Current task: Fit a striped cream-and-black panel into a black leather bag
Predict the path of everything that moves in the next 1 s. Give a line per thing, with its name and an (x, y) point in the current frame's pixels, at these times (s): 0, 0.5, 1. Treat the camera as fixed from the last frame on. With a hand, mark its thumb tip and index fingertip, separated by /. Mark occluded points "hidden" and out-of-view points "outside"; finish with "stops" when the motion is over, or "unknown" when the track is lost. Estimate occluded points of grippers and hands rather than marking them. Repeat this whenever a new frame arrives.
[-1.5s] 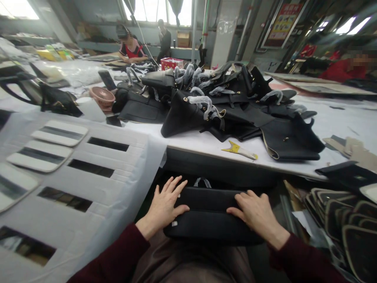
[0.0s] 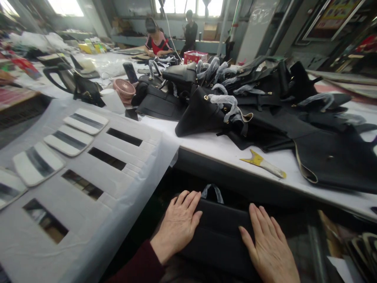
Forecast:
black leather bag with metal feet: (217, 234) (223, 236) (226, 244)
left hand: (199, 212)/(202, 194) (185, 207)/(183, 189) (179, 215)/(177, 197)
right hand: (244, 231)/(250, 207) (268, 229)/(273, 213) unknown

